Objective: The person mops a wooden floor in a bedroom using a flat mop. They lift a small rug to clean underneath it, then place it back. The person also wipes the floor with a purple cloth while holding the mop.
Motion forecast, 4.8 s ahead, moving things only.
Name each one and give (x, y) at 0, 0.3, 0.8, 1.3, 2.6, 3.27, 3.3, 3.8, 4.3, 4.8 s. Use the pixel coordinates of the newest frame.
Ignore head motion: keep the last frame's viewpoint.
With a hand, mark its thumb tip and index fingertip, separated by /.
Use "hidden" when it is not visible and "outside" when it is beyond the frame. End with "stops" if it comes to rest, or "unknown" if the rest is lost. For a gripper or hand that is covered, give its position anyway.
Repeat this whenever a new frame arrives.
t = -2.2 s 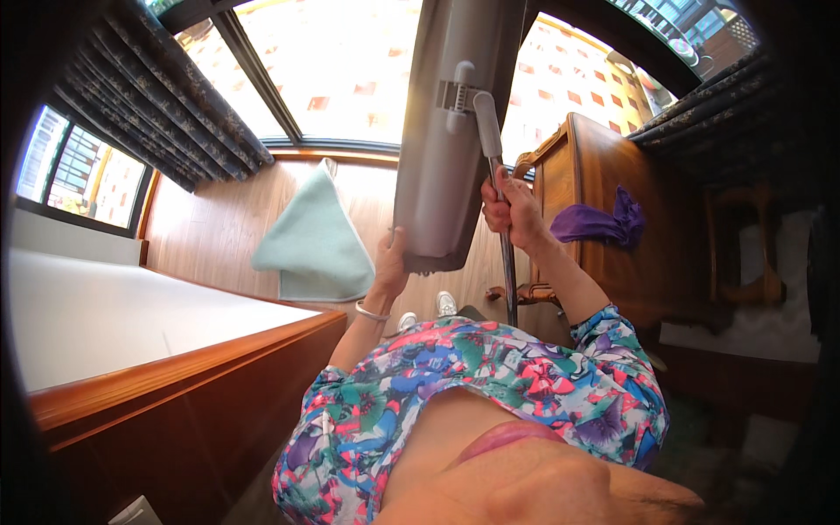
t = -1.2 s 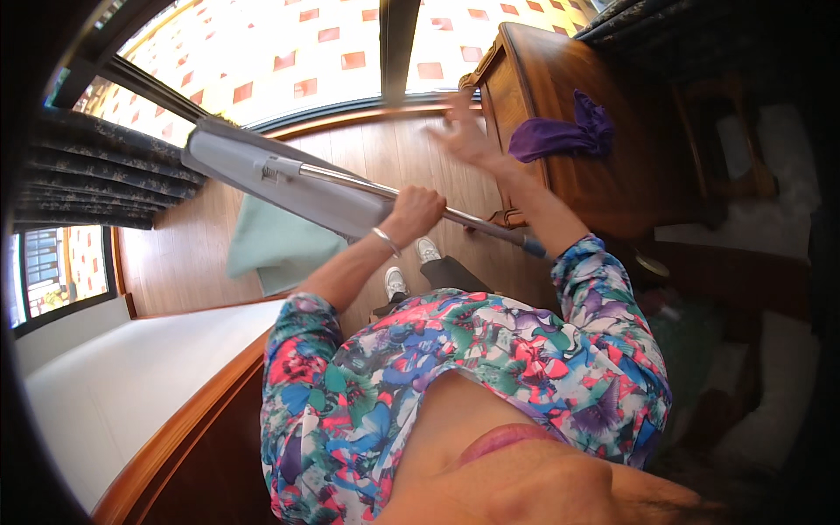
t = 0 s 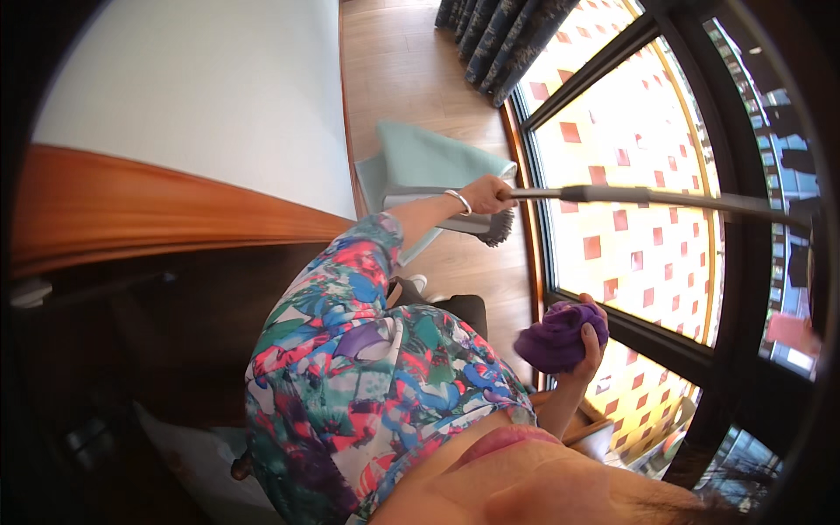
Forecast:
grey flat mop with metal handle: (518, 194) (418, 112) (360, 109) (393, 124) (497, 155) (424, 187) (426, 186) (446, 120) (442, 128) (463, 167)
purple cloth: (560, 336) (591, 231) (584, 140) (579, 158) (625, 132) (600, 61) (603, 66) (633, 129) (640, 102) (654, 179)
left hand: (515, 204)/(499, 204) (437, 114)/(429, 131) (344, 68)/(347, 87) (391, 81)/(383, 98) (545, 171)/(533, 173) (452, 202)/(443, 209) (454, 200)/(446, 209) (494, 143)/(485, 145) (479, 145)/(472, 154) (503, 193)/(497, 193)
right hand: (587, 324)/(590, 291) (603, 240)/(602, 221) (629, 151)/(596, 127) (598, 175)/(574, 159) (658, 201)/(648, 185) (642, 225)/(619, 193) (642, 221)/(619, 192) (681, 215)/(668, 187) (671, 220)/(665, 203) (685, 242)/(677, 230)

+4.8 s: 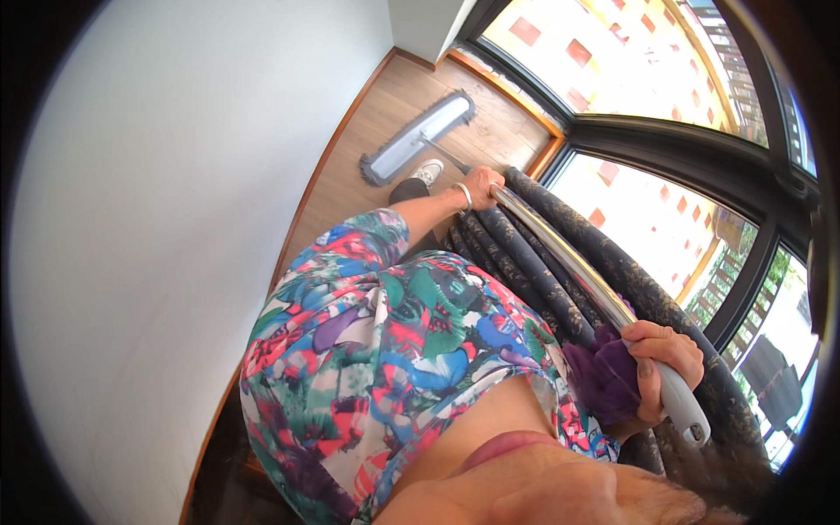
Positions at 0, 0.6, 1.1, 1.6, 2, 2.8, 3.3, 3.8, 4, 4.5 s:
grey flat mop with metal handle: (458, 163) (465, 144) (439, 126) (476, 89) (448, 108) (428, 109) (422, 83) (441, 108) (467, 92) (375, 115)
purple cloth: (604, 374) (613, 357) (588, 314) (604, 349) (580, 359) (583, 333) (568, 311) (594, 303) (546, 216) (510, 84)
left hand: (497, 195)/(492, 193) (512, 174)/(503, 174) (483, 151)/(470, 154) (519, 135)/(524, 132) (491, 156)/(492, 153) (469, 148)/(476, 143) (470, 128)/(467, 126) (487, 135)/(483, 132) (483, 99)/(471, 98) (345, 133)/(348, 130)
right hand: (637, 370)/(636, 352) (645, 369)/(646, 351) (633, 344)/(634, 325) (670, 364)/(663, 343) (651, 356)/(645, 336) (638, 338)/(629, 326) (624, 317)/(617, 309) (639, 345)/(675, 266) (584, 227)/(569, 174) (520, 85)/(526, 74)

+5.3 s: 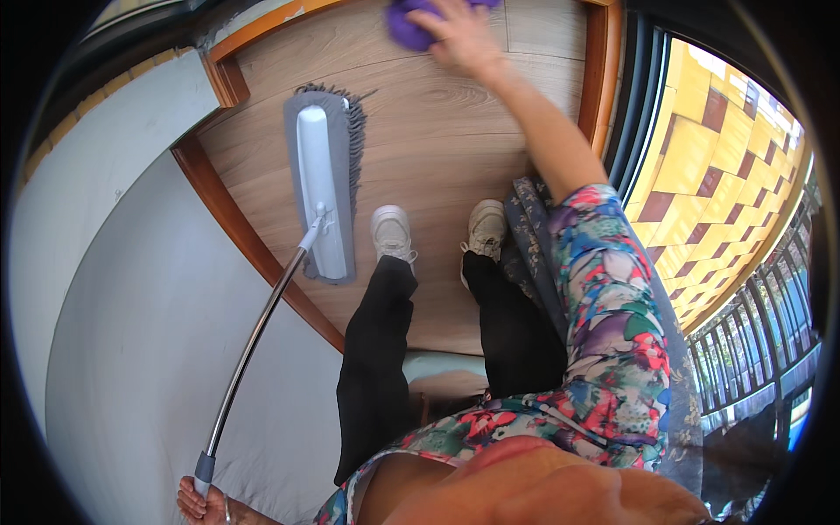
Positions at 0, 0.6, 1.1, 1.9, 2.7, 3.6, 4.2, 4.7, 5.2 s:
grey flat mop with metal handle: (256, 335) (249, 333) (257, 331) (251, 339) (249, 344) (240, 385) outside hidden outside
purple cloth: (420, 21) (555, 86) (560, 92) (540, 125) (493, 44) (439, 239) hidden hidden hidden
left hand: (176, 500)/(189, 507) (172, 491)/(185, 501) (177, 484)/(190, 495) (172, 492)/(183, 506) (177, 510)/(192, 510) (194, 519)/(208, 520) outside outside outside
right hand: (441, 42)/(417, 17) (570, 67)/(552, 55) (565, 62)/(549, 51) (550, 134)/(547, 105) (506, 13)/outside (445, 235)/(432, 221) unknown

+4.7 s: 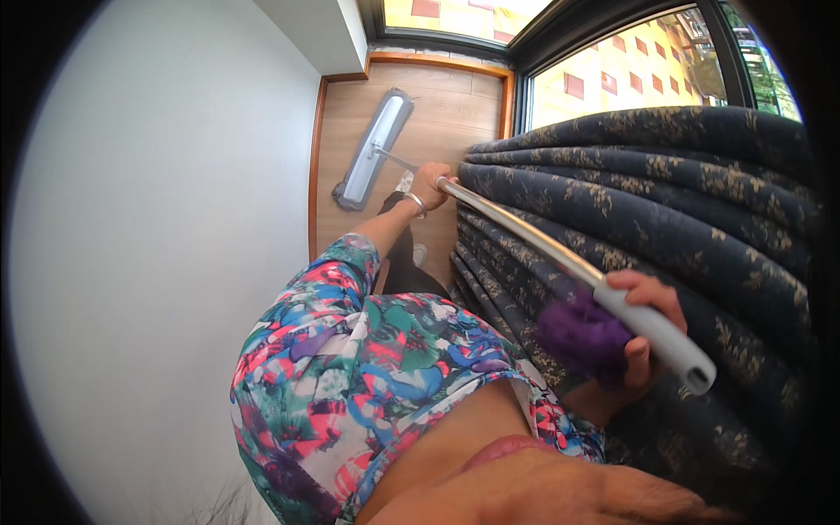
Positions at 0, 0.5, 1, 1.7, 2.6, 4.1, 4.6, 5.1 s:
grey flat mop with metal handle: (412, 168) (403, 195) (437, 175) (481, 119) (477, 134) (478, 128) (484, 128) (536, 132)
purple cloth: (584, 336) (587, 347) (602, 350) (616, 294) (601, 320) (575, 333) (625, 312) (597, 321)
left hand: (452, 177)/(441, 178) (452, 206)/(442, 208) (486, 206)/(476, 208) (507, 167)/(502, 165) (486, 191)/(489, 186) (500, 187)/(502, 182) (506, 180)/(502, 180) (530, 188)/(532, 184)
right hand: (639, 346)/(635, 279) (604, 379)/(612, 353) (623, 379)/(628, 358) (646, 325)/(650, 301) (637, 349)/(638, 321) (625, 354)/(617, 335) (651, 366)/(655, 334) (637, 344)/(635, 332)

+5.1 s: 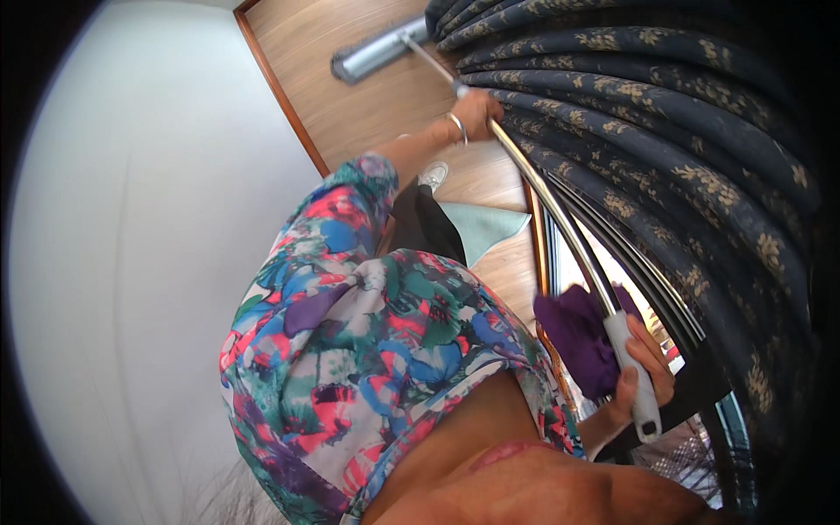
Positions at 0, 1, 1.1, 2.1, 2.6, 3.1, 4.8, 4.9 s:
grey flat mop with metal handle: (449, 77) (409, 117) (406, 128) (411, 88) (523, 127) stops
purple cloth: (580, 336) (636, 333) (639, 328) (659, 341) (604, 180) (489, 112) hidden (466, 140)
small floral rug with green backing: (479, 227) (479, 227) (479, 227) (479, 227) (479, 227) (479, 227) (193, 143) (176, 174)
left hand: (490, 127)/(490, 120) (497, 149)/(481, 150) (497, 153)/(481, 156) (531, 145)/(511, 140) (321, 111)/(317, 103) (318, 74)/(316, 73) (158, 165)/(160, 133) (120, 225)/(116, 196)
right hand: (633, 365)/(635, 340) (628, 500)/(658, 457) (626, 503)/(658, 463) outside/(654, 466) (615, 88)/(597, 87) (442, 40)/(430, 45) (184, 99)/(208, 95) (164, 130)/(178, 138)

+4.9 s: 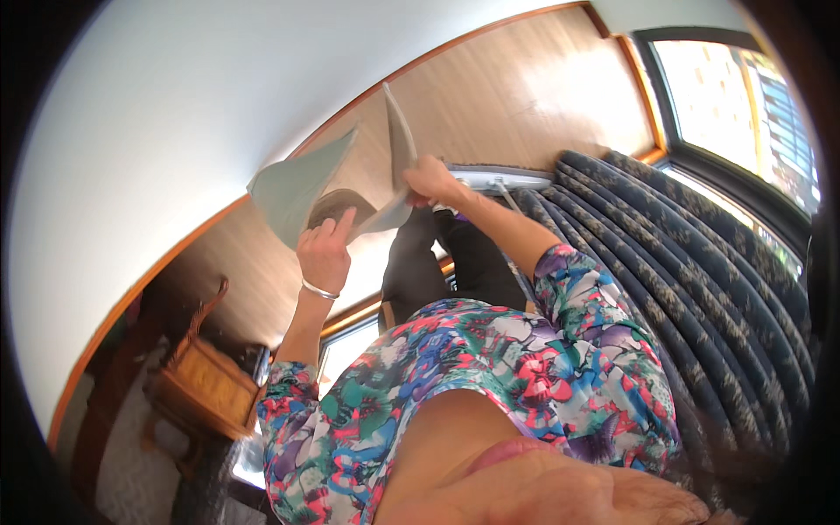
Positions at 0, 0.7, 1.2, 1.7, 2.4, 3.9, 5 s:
purple cloth: (459, 217) (459, 217) (459, 217) (459, 217) (459, 217) (459, 217) (534, 182)
small floral rug with green backing: (335, 184) (679, 163) (683, 60) (610, 78) (576, 93) (570, 106) (585, 117)
left hand: (341, 235)/(356, 208) (561, 153)/(571, 143) (600, 88)/(603, 78) (605, 120)/(605, 111) (516, 80)/(506, 82) (529, 102)/(523, 107) (550, 168)/(550, 167)
right hand: (406, 173)/(409, 186) (689, 168)/(688, 155) (701, 82)/(701, 78) (634, 110)/(642, 122) (590, 133)/(592, 133) (591, 139)/(592, 142) (532, 182)/(543, 184)

